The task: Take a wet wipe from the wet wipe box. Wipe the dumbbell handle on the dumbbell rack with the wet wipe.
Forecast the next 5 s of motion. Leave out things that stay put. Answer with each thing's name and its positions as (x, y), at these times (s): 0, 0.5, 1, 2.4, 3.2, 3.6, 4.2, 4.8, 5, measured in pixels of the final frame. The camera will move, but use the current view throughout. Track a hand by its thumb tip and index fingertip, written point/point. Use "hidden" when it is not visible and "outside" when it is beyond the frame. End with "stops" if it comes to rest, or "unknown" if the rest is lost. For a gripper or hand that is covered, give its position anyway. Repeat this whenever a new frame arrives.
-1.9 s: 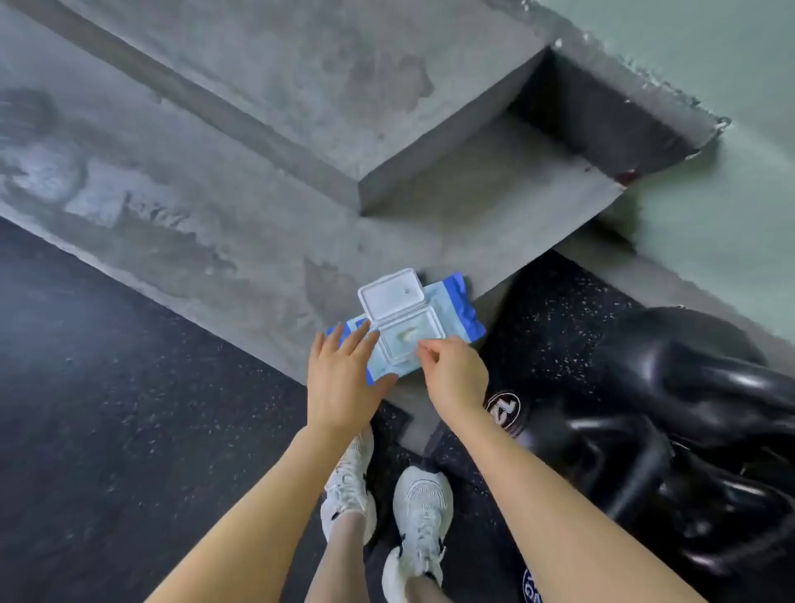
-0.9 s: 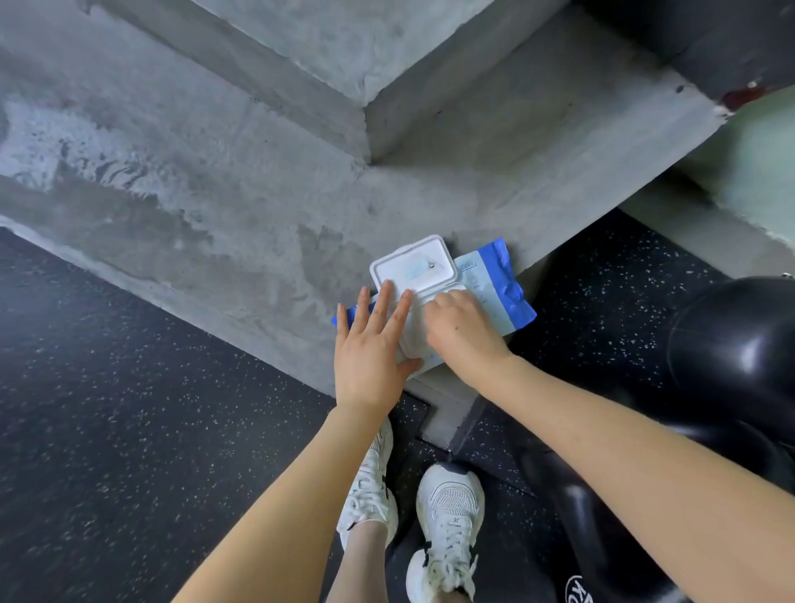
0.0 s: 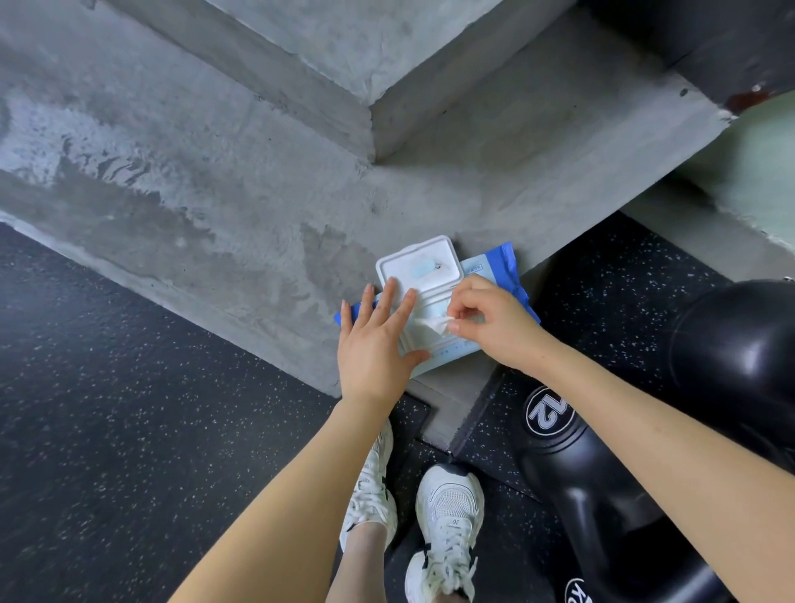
white wet wipe: (436, 324) (491, 318) (660, 462) hidden hidden hidden hidden hidden hidden
left hand: (427, 346)/(410, 284) (415, 348)/(408, 282) (532, 371)/(526, 344) unknown
right hand: (444, 325)/(447, 325) (517, 332)/(514, 328) (790, 418)/(777, 409) unknown

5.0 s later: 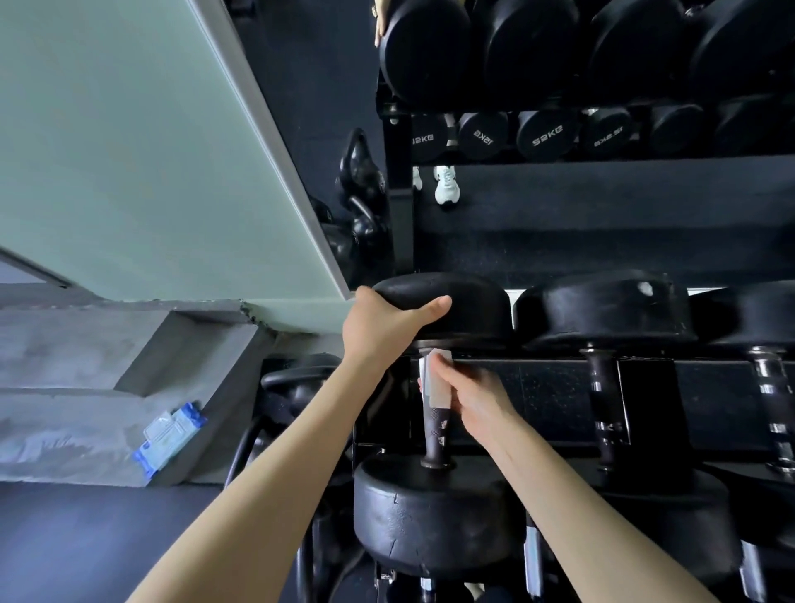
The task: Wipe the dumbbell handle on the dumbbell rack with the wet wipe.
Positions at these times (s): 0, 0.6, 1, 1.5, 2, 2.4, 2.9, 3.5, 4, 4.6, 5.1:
white wet wipe: (436, 378) (443, 430) (433, 380) (435, 420) (433, 425) (439, 408) (441, 371) (433, 361) (429, 377) (428, 377) (435, 375)
right hand: (426, 356)/(425, 366) (421, 423)/(445, 437) (416, 353)/(431, 364) (424, 399)/(434, 429) (425, 440)/(449, 434) (422, 417)/(442, 435) (426, 358)/(462, 359) (430, 353)/(427, 387) (431, 357)/(438, 385) (430, 347)/(437, 376) (434, 353)/(432, 359)

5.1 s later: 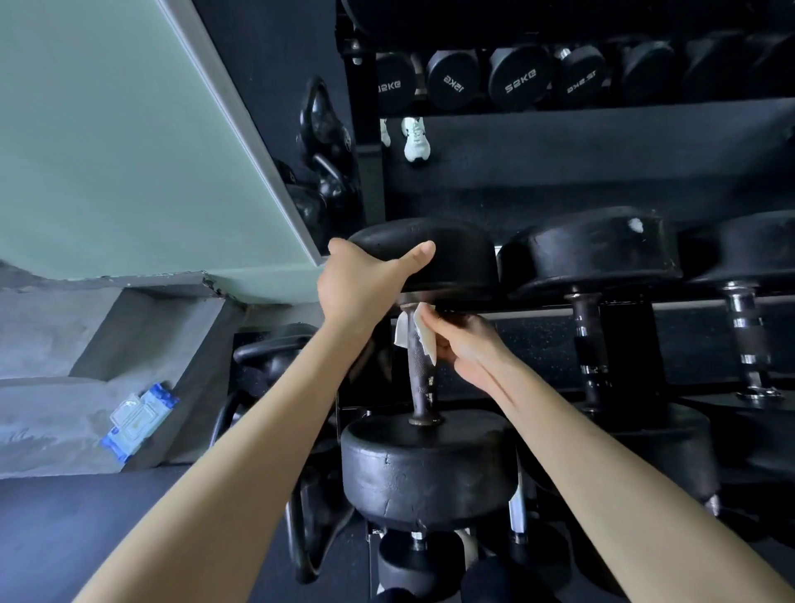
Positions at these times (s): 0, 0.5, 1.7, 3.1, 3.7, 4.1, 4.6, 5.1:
white wet wipe: (419, 332) (429, 401) (437, 378) (416, 318) (418, 324) (413, 329) (420, 329) (417, 334)
left hand: (426, 238)/(362, 251) (431, 235)/(366, 256) (399, 246)/(349, 248) (421, 310)/(418, 342) (422, 304)/(409, 346) (415, 304)/(423, 323) (413, 303)/(422, 333) (430, 323)/(405, 350)
right hand: (417, 309)/(415, 315) (436, 384)/(455, 391) (417, 376)/(461, 378) (470, 371)/(460, 407) (474, 374)/(462, 405) (479, 378)/(471, 406) (478, 389)/(457, 400) (476, 388)/(456, 398)

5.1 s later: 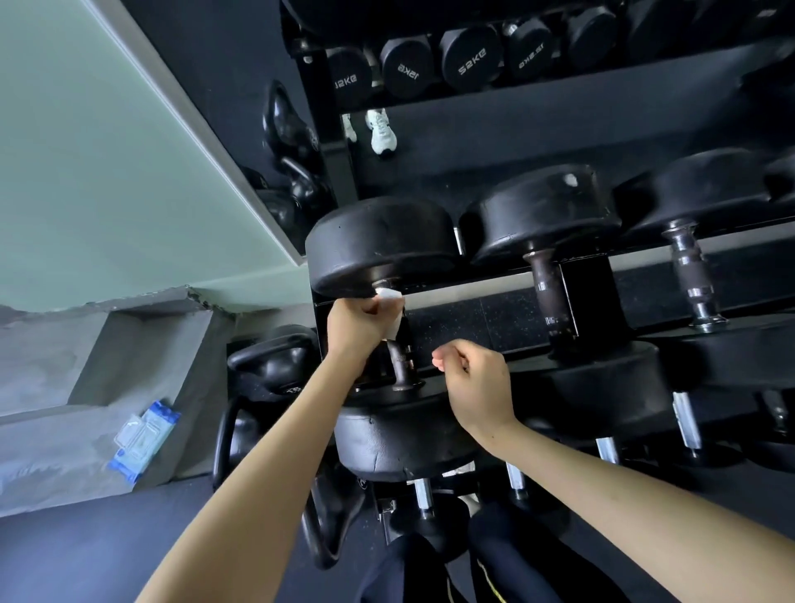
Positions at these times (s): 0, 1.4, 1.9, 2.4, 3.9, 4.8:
white wet wipe: (390, 308) (384, 310) (565, 327) (607, 269) (545, 297) (547, 274)
left hand: (401, 297)/(381, 325) (391, 306)/(393, 303) (548, 347)/(578, 312) (544, 259)/(535, 250) (512, 161)/(519, 170) (512, 161)/(520, 168)
right hand: (448, 349)/(431, 361) (464, 337)/(445, 342) (548, 312)/(546, 305) (600, 251)/(621, 278) (535, 283)/(573, 299) (532, 264)/(528, 265)

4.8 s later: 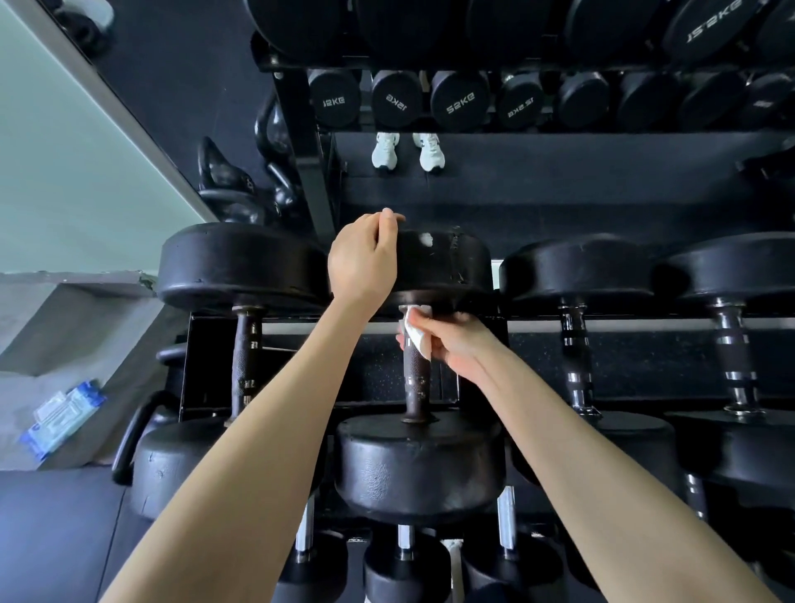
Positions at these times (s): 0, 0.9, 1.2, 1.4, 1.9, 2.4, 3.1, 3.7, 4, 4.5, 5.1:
white wet wipe: (417, 331) (421, 334) (421, 391) (416, 391) (427, 360) (414, 342) (413, 368) (418, 367) (417, 339) (412, 325) (412, 359)
left hand: (379, 209)/(401, 217) (378, 210)/(400, 217) (377, 209)/(399, 217) (377, 209)/(399, 218) (377, 210)/(399, 218) (378, 207)/(400, 218) (388, 316)/(400, 318) (417, 337)/(419, 361) (412, 305)/(419, 322) (422, 322)/(415, 346) (424, 360)/(398, 381)
right hand: (401, 317)/(403, 318) (407, 328)/(401, 326) (403, 410)/(410, 402) (403, 408)/(424, 393) (412, 365)/(401, 356) (392, 349)/(414, 352) (397, 369)/(397, 370) (448, 371)/(450, 413) (450, 376)/(456, 419) (455, 383)/(457, 417) (456, 383)/(465, 423)

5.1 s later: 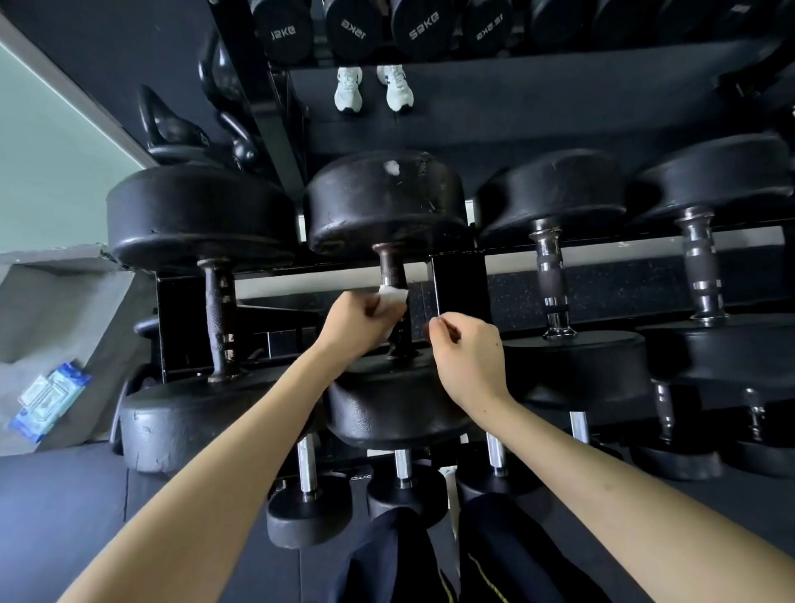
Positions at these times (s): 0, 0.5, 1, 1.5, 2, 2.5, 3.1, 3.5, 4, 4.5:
white wet wipe: (391, 300) (384, 273) (389, 331) (389, 332) (382, 333) (402, 331) (399, 332) (400, 334) (395, 307) (386, 269)
left hand: (403, 299)/(379, 322) (383, 245)/(379, 290) (410, 335)/(369, 342) (416, 335)/(396, 343) (390, 351)/(394, 345) (411, 328)/(379, 345) (398, 309)/(373, 345) (412, 341)/(390, 349) (400, 296)/(388, 316) (393, 252)/(395, 275)
right hand: (437, 317)/(447, 352) (440, 320)/(431, 345) (439, 322)/(432, 346) (443, 323)/(427, 341) (415, 316)/(414, 318) (408, 325)/(433, 339) (398, 321)/(418, 329) (449, 310)/(457, 353) (452, 313)/(453, 347) (454, 318)/(447, 341)

